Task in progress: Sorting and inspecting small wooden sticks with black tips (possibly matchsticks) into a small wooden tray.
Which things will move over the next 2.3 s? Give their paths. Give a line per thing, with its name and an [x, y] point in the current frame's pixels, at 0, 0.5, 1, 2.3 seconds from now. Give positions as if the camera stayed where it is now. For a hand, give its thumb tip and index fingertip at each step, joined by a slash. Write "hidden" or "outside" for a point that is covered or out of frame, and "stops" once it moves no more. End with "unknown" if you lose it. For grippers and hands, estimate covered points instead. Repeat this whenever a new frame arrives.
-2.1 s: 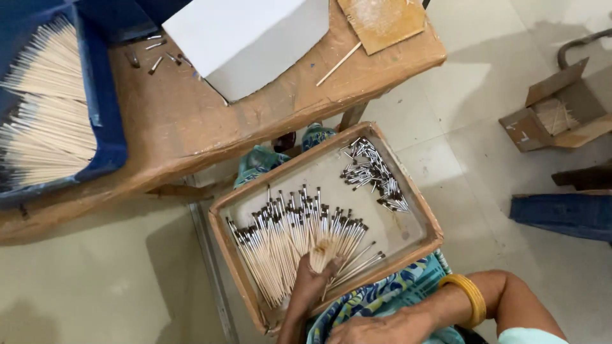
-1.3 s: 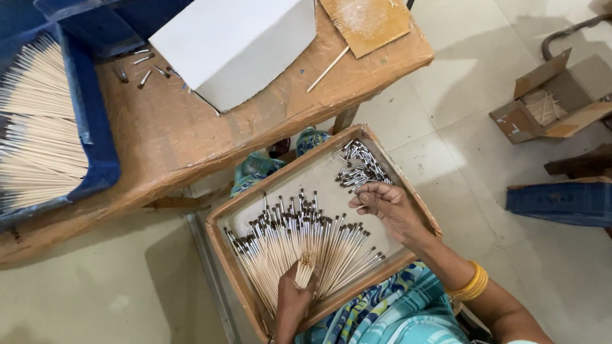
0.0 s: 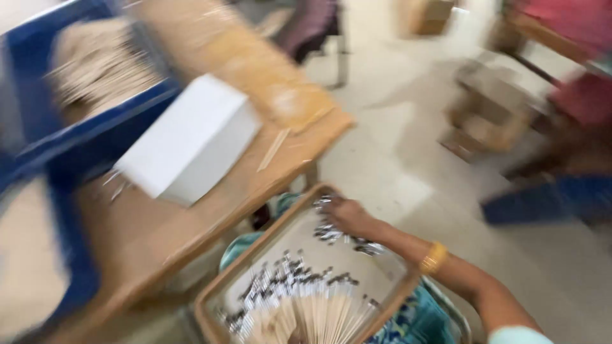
bundle of plain wooden sticks: hidden [277, 329] [289, 339] [279, 338]
right hand: [327, 220]/[324, 214] [328, 234]/[326, 232] [311, 269]/[312, 272] [300, 220]/[285, 206]

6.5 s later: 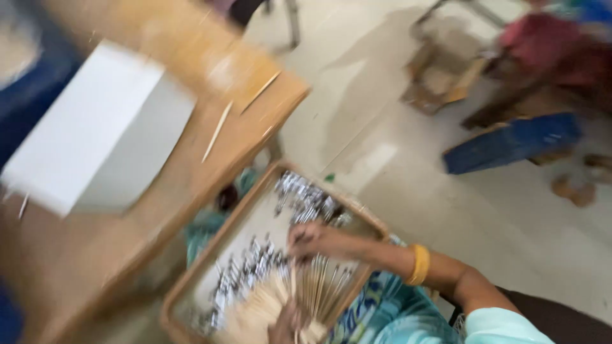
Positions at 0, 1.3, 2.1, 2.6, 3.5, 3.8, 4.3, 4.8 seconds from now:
bundle of plain wooden sticks: [285, 306] [269, 305] [274, 314] [260, 315] [273, 308] [259, 316] [265, 309] [265, 322]
left hand: [291, 300]/[299, 302] [284, 297]/[289, 288] [285, 314]/[274, 302] [272, 301]/[271, 297] [282, 303]/[281, 299] [273, 306]/[269, 309] [277, 297]/[281, 286] [276, 312]/[271, 304]
right hand: [292, 251]/[291, 250] [279, 239]/[280, 243] [282, 227]/[277, 222] [268, 203]/[265, 200] [270, 226]/[268, 219] [267, 196]/[259, 191] [269, 247]/[272, 249] [283, 202]/[273, 196]

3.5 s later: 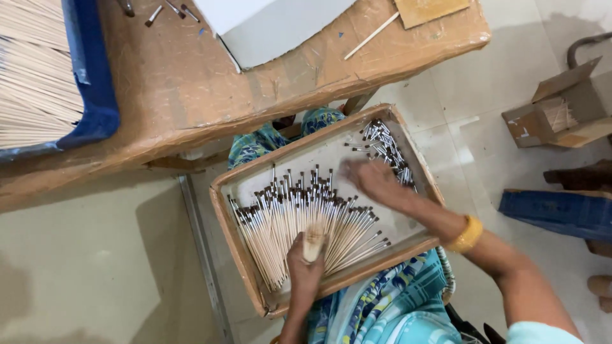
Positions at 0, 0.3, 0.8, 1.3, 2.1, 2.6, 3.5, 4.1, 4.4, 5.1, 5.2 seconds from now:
bundle of plain wooden sticks: [313, 245] [296, 244] [311, 241] [298, 253] [312, 246] [320, 249] [289, 248] [287, 245] [290, 244] [312, 237] [313, 237]
left hand: [324, 244]/[323, 241] [313, 243]/[306, 244] [328, 236]/[334, 230] [313, 250]/[309, 240] [329, 241]/[331, 235] [319, 255]/[315, 237] [306, 247]/[303, 240] [303, 245]/[302, 236] [306, 241]/[294, 232] [329, 234]/[331, 227] [333, 234]/[333, 229]
right hand: [347, 173]/[348, 166] [358, 144]/[354, 136] [350, 189]/[349, 193] [365, 159]/[359, 148] [351, 196]/[351, 199] [367, 177]/[356, 165] [359, 144]/[349, 135] [356, 154]/[352, 150] [353, 147]/[351, 141] [354, 190]/[349, 191] [352, 197]/[348, 198]

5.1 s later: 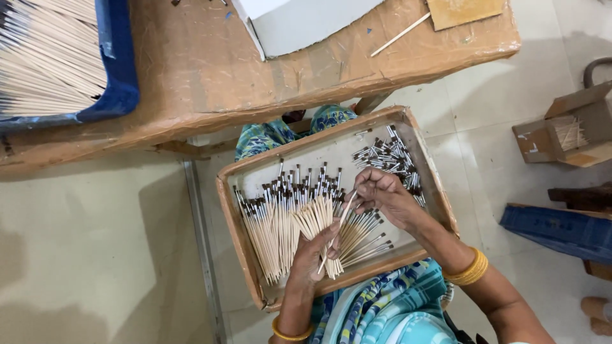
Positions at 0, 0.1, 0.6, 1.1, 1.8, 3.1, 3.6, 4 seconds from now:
bundle of plain wooden sticks: [318, 229] [318, 229] [302, 249] [316, 230] [322, 234] [302, 242] [314, 232] [316, 231]
left hand: [335, 227]/[337, 221] [339, 228]/[339, 222] [318, 248]/[317, 244] [333, 226]/[331, 224] [327, 242]/[323, 224] [316, 245]/[317, 242] [330, 229]/[336, 227] [337, 236]/[339, 233]
right hand: [364, 184]/[359, 185] [361, 192]/[357, 193] [360, 161]/[355, 153] [360, 169]/[359, 169] [364, 169]/[358, 158] [366, 143]/[360, 126] [350, 184]/[346, 187] [350, 200]/[350, 203]

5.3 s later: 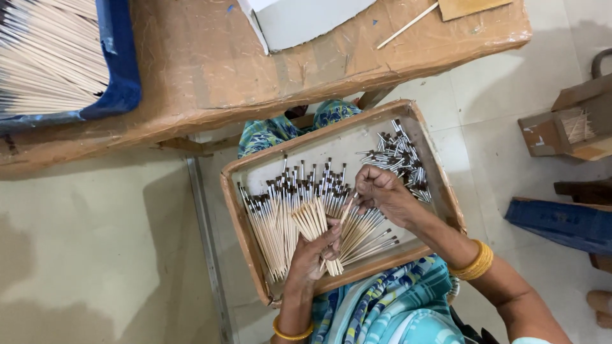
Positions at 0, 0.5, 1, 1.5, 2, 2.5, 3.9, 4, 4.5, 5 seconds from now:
bundle of plain wooden sticks: [315, 230] [332, 244] [310, 233] [323, 236] [324, 242] [317, 241] [299, 239] [300, 238] [320, 227] [346, 237]
left hand: [336, 229]/[337, 223] [326, 251]/[326, 230] [326, 236]/[329, 229] [341, 241]/[342, 237] [344, 242]/[345, 240] [341, 242]/[341, 238] [320, 237]/[319, 232] [321, 236]/[319, 232] [341, 226]/[345, 218] [344, 241]/[342, 222]
right hand: [361, 183]/[360, 189] [360, 182]/[358, 182] [360, 160]/[361, 158] [362, 195]/[361, 198] [360, 204]/[362, 208] [360, 201]/[362, 203] [379, 169]/[369, 158] [376, 167]/[370, 157] [367, 178]/[364, 180] [360, 192]/[359, 196]

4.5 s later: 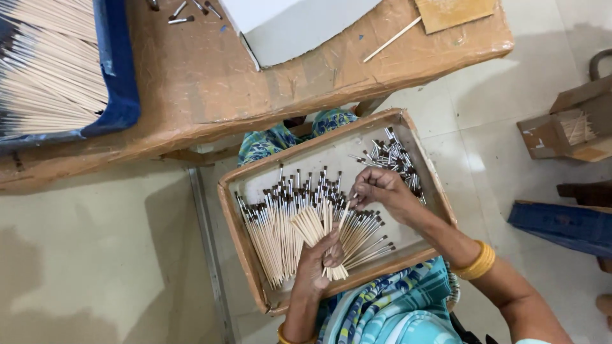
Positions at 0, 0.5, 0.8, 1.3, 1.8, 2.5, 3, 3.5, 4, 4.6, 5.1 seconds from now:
bundle of plain wooden sticks: [315, 235] [340, 244] [307, 250] [314, 248] [322, 243] [331, 242] [360, 239] [312, 237] [319, 238] [309, 246] [317, 240]
wooden stick with black tip: hidden hidden hidden [336, 237] [344, 225] hidden hidden hidden hidden hidden hidden
left hand: [334, 234]/[339, 226] [339, 248]/[336, 229] [322, 256]/[317, 247] [330, 243]/[333, 234] [338, 241]/[335, 232] [342, 245]/[337, 229] [346, 251]/[347, 227] [328, 242]/[329, 232] [336, 238]/[339, 230] [322, 252]/[321, 246] [332, 238]/[334, 234]
right hand: [359, 186]/[356, 188] [353, 200]/[353, 204] [357, 165]/[359, 158] [353, 196]/[352, 199] [352, 202]/[352, 205] [348, 203]/[352, 204] [368, 166]/[367, 157] [364, 161]/[361, 153] [357, 193]/[356, 197] [369, 193]/[361, 182] [357, 189]/[355, 192]

